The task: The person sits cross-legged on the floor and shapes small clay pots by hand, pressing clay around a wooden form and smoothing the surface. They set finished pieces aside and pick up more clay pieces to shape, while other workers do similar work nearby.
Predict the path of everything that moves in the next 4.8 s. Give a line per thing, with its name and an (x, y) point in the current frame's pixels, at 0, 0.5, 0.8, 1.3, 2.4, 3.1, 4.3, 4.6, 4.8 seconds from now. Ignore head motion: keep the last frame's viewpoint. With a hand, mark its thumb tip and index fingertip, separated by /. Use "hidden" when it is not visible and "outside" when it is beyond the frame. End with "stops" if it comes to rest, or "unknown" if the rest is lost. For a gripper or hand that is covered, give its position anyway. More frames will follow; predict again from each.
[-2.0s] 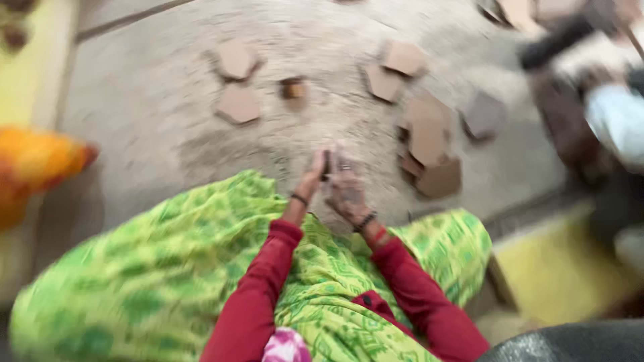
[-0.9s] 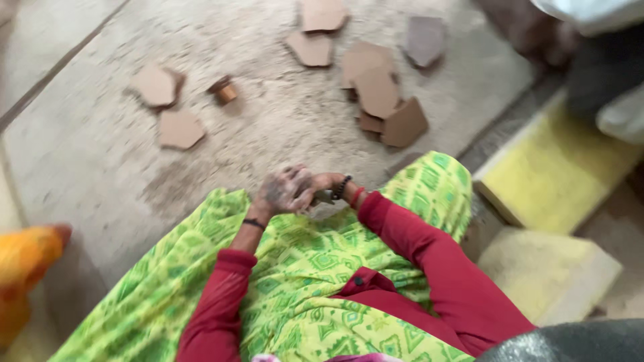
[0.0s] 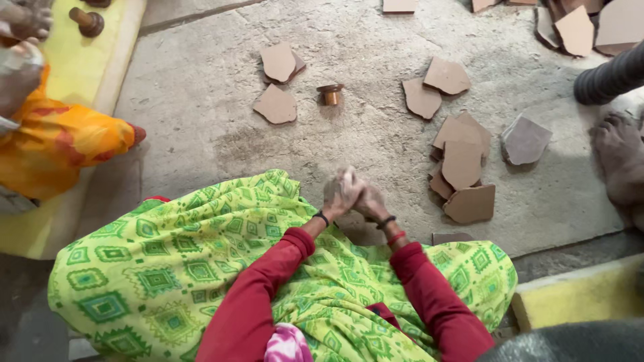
round wooden knob with flanged base: hidden hidden hidden hidden (359, 175) (369, 186) (356, 189) (373, 188) (361, 174)
gray piece of sandpaper: (371, 218) (379, 214) (377, 217) (375, 224) (354, 209) hidden hidden hidden (400, 176)
left hand: (360, 180)/(354, 177) (367, 195)/(374, 181) (367, 167)/(362, 166) (370, 187)/(378, 188) (351, 151)/(364, 154) (362, 168)/(366, 165) (356, 174)/(361, 171) (364, 170)/(370, 167) (356, 159)/(368, 157)
right hand: (344, 197)/(350, 193) (353, 196)/(354, 194) (359, 180)/(368, 176) (349, 208)/(347, 209) (364, 191)/(348, 190) (374, 158)/(363, 152) (367, 162)/(360, 154) (389, 151)/(381, 147) (413, 146)/(401, 141)

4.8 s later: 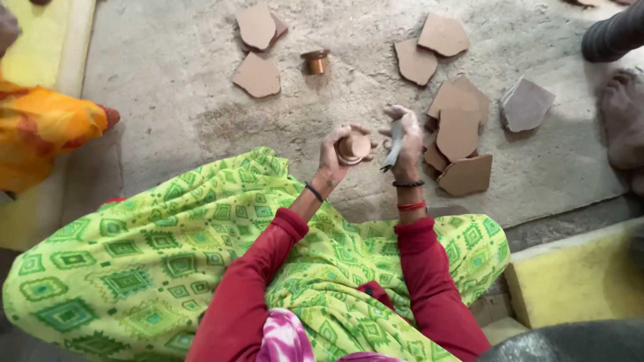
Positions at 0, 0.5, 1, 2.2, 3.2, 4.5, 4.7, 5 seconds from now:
round wooden knob with flanged base: (353, 147) (360, 166) (359, 160) (362, 151) (357, 147) (374, 153) (367, 164) (358, 155)
gray piece of sandpaper: (393, 147) hidden hidden (395, 139) (386, 134) (401, 134) (382, 128) (387, 146)
left hand: (347, 132)/(359, 129) (356, 151)/(359, 151) (357, 143)/(364, 147) (359, 134)/(363, 128) (352, 126)/(359, 121) (367, 139)/(376, 136) (363, 140)/(367, 141) (348, 136)/(353, 134)
right hand: (407, 115)/(395, 109) (366, 130)/(360, 128) (367, 130)/(369, 121) (377, 126)/(392, 122) (373, 122)/(388, 117) (381, 128)/(398, 113) (365, 124)/(383, 108) (375, 138)/(393, 130)

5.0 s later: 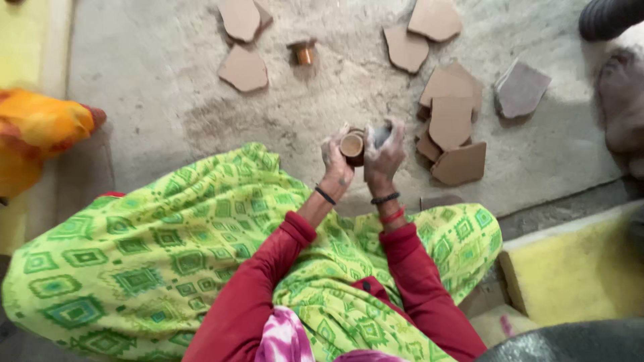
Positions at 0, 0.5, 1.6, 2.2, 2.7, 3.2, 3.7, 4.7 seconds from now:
round wooden knob with flanged base: (352, 147) (363, 147) (352, 138) (349, 135) (356, 139) (370, 138) (355, 138) (355, 139)
gray piece of sandpaper: (380, 137) (381, 123) (376, 137) (383, 142) (384, 143) (396, 131) (385, 145) (385, 145)
left hand: (341, 128)/(346, 125) (356, 127)/(363, 126) (339, 121)/(345, 121) (338, 115)/(349, 112) (344, 116)/(351, 117) (357, 123)/(368, 123) (347, 120)/(351, 117) (348, 117)/(349, 118)
right hand: (367, 129)/(386, 121) (365, 120)/(380, 102) (362, 126)/(375, 117) (371, 128)/(390, 119) (373, 129)/(388, 124) (384, 123)/(394, 111) (373, 135)/(386, 131) (374, 135)/(388, 132)

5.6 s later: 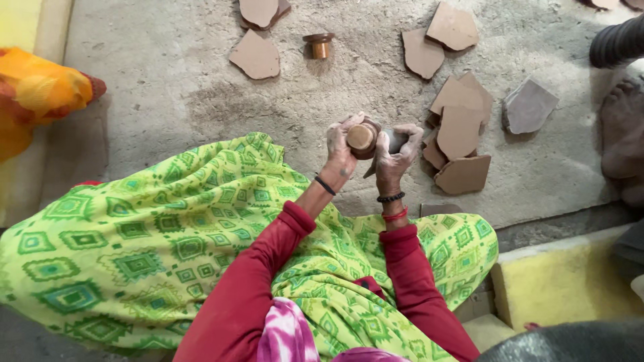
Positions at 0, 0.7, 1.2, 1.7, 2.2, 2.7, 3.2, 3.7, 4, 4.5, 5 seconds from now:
round wooden knob with flanged base: (361, 138) (363, 148) (355, 125) (363, 142) (359, 126) (357, 145) (358, 126) (361, 146) (356, 129) (363, 136) (360, 134)
gray piece of sandpaper: (393, 144) (387, 124) (380, 148) (388, 129) (379, 144) (382, 131) (379, 148) (388, 135) (377, 152) (393, 150) (388, 149)
left hand: (356, 117)/(357, 114) (362, 117)/(366, 120) (344, 107)/(354, 107) (365, 118)/(369, 116) (350, 106)/(362, 113) (358, 119)/(362, 117) (345, 108)/(356, 109) (364, 117)/(368, 117) (349, 107)/(351, 104) (362, 109)/(367, 109) (362, 108)/(364, 110)
right hand: (382, 136)/(395, 133) (376, 121)/(388, 113) (376, 139)/(390, 134) (378, 126)/(388, 117) (371, 136)/(385, 131) (374, 128)/(382, 120) (371, 139)/(384, 134) (379, 127)/(390, 121) (370, 142)/(385, 135) (386, 135)/(397, 133) (380, 135)/(390, 135)

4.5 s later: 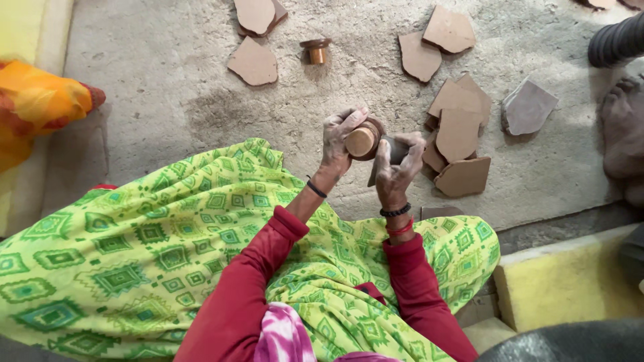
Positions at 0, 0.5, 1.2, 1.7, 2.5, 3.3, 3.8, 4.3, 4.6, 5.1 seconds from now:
round wooden knob with flanged base: (362, 140) (359, 138) (375, 155) (362, 131) (359, 131) (364, 145) (373, 132) (360, 138) (367, 131) (358, 139)
gray piece of sandpaper: (392, 154) (387, 153) (402, 135) (391, 150) (382, 158) (395, 137) (402, 148) (391, 150) (397, 146) (389, 150)
left hand: (360, 113)/(365, 113) (360, 112)/(363, 114) (375, 124)/(379, 123) (351, 112)/(356, 111) (353, 111)/(358, 112) (366, 120)/(369, 122) (359, 115)/(368, 110) (356, 117)/(361, 115) (356, 112)/(366, 110) (352, 120)/(357, 119)
right hand: (384, 138)/(396, 137) (378, 138)/(388, 138) (391, 128)/(402, 121) (384, 139)/(398, 138) (382, 146)/(393, 141) (387, 129)/(397, 125) (394, 137)/(409, 134) (383, 138)/(394, 136) (387, 136)/(401, 132) (381, 140)/(392, 136)

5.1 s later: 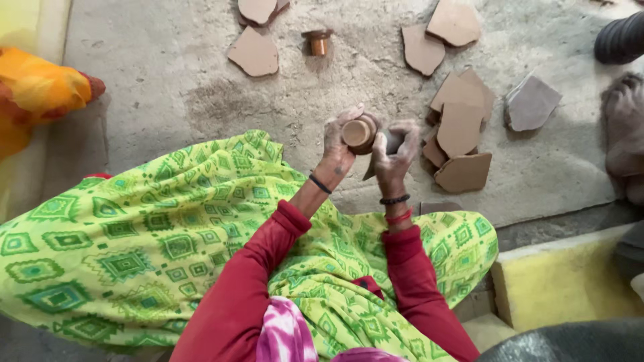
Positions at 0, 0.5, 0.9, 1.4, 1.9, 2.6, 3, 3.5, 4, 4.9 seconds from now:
round wooden knob with flanged base: (358, 133) (356, 124) (362, 140) (367, 131) (361, 136) (354, 133) (348, 130) (357, 144) (349, 145) (359, 145)
gray piece of sandpaper: (389, 145) (394, 154) (385, 150) (370, 177) (378, 172) (360, 172) (350, 171) (374, 169) (350, 171) (372, 169)
left hand: (353, 114)/(358, 113) (340, 101)/(356, 104) (356, 125)/(366, 119) (384, 129)/(374, 121) (379, 140)/(369, 128) (373, 142)/(362, 126) (374, 128)/(348, 120) (379, 147)/(367, 134) (358, 124)/(349, 124) (366, 120)/(357, 122)
right hand: (381, 134)/(393, 130) (407, 131)/(413, 123) (378, 128)/(381, 128) (391, 127)/(389, 123) (366, 127)/(364, 121) (367, 130)/(355, 129) (368, 128)/(356, 131) (365, 132)/(355, 127) (360, 133)/(349, 139) (370, 125)/(355, 126)

